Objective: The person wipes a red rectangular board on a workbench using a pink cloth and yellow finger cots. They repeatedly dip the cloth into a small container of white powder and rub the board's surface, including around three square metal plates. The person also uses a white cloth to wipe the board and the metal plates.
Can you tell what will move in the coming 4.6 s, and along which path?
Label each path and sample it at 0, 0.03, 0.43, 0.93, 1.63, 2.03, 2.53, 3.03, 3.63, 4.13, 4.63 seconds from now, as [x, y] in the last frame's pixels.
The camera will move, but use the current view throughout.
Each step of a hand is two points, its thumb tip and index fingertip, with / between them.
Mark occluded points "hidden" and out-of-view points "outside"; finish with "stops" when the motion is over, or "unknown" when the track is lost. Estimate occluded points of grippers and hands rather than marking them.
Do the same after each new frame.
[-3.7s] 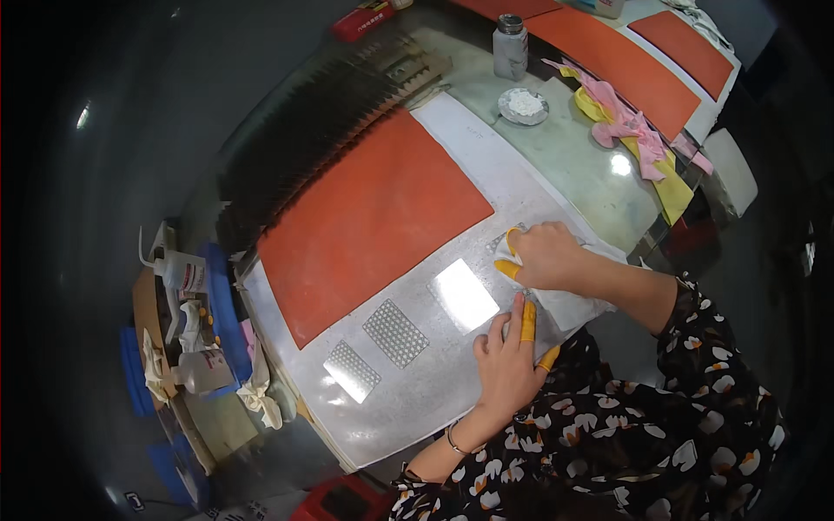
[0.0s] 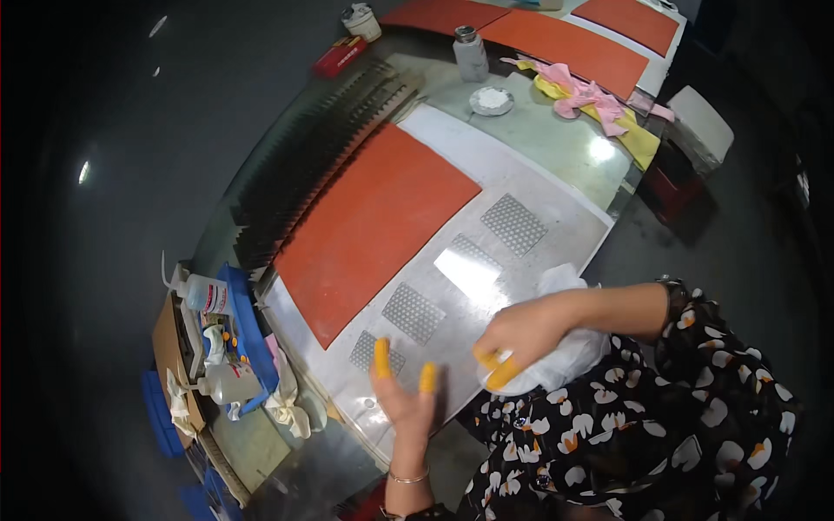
white cloth: [563, 349] [579, 340] [646, 264] [634, 245] [637, 243] [637, 237] [637, 237] [635, 245] [632, 239] [635, 239] [599, 248]
rectangular metal plate: [513, 224] [513, 224] [518, 230] [522, 239] stops
rectangular metal plate: [370, 356] [370, 356] [370, 356] [370, 356] [370, 356] [370, 356] [370, 356] [383, 351] [394, 357] stops
left hand: [432, 367]/[389, 339] [451, 349]/[404, 315] [541, 249]/[499, 196] [548, 272]/[500, 210] [491, 297]/[441, 240] [448, 340]/[394, 287] [441, 341]/[401, 293] [417, 386]/[362, 332] [416, 386]/[369, 345] [368, 380]/[340, 363] [479, 357]/[461, 331]
right hand: [495, 379]/[492, 363] [519, 364]/[513, 351] [611, 228]/[610, 231] [596, 211]/[596, 216] [599, 206]/[597, 211] [604, 200]/[601, 207] [606, 202]/[602, 210] [611, 194]/[609, 205] [610, 187]/[606, 200] [605, 181]/[603, 192] [555, 231]/[562, 219]

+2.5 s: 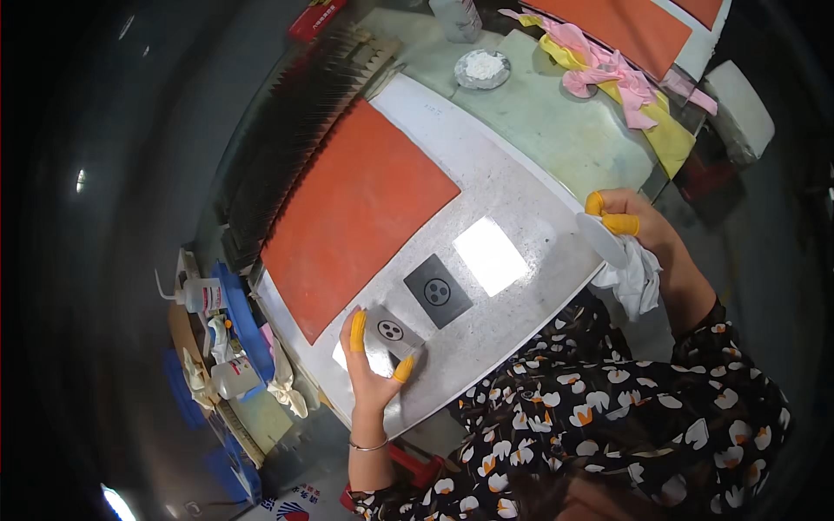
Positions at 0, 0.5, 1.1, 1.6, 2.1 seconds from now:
white cloth: [631, 274] [626, 284] [627, 270] [634, 263] [582, 279]
rectangular metal plate: [344, 359] [360, 356] [366, 369] stops
left hand: [409, 354]/[365, 313] [395, 384]/[341, 337] [389, 390]/[343, 357] [351, 378]/[325, 362] [446, 371]/[427, 348]
right hand: [599, 225]/[596, 228] [607, 216]/[605, 223] [608, 202]/[603, 213] [606, 187]/[603, 197] [531, 253]/[545, 234]

